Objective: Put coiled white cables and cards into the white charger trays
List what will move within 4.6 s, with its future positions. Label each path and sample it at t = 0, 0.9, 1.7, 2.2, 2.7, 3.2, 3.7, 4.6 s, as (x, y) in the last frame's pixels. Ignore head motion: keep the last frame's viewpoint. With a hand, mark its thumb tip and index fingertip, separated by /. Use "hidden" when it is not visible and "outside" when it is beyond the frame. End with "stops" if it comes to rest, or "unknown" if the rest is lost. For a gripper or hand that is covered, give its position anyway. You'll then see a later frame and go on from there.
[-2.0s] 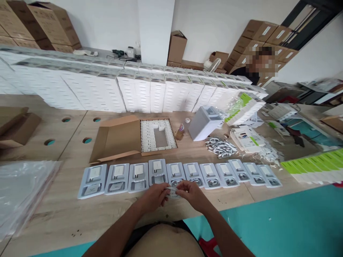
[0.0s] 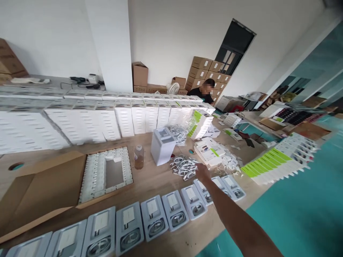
coiled white cable: (193, 171) (170, 213) outside outside outside outside outside outside
right hand: (197, 170)/(194, 165) (168, 211)/(166, 214) outside outside outside outside outside outside

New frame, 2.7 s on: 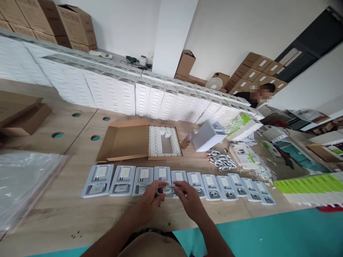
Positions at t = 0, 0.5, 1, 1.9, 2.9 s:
coiled white cable: (167, 190) (165, 194) (164, 196) (163, 195) (146, 186)
left hand: (164, 194)/(165, 184) (162, 192)/(163, 199) (163, 194)/(163, 204) (163, 203)/(164, 203) (138, 187)/(140, 180)
right hand: (178, 189)/(174, 182) (177, 194)/(176, 198) (171, 192)/(170, 195) (170, 193)/(170, 196) (160, 189)/(157, 185)

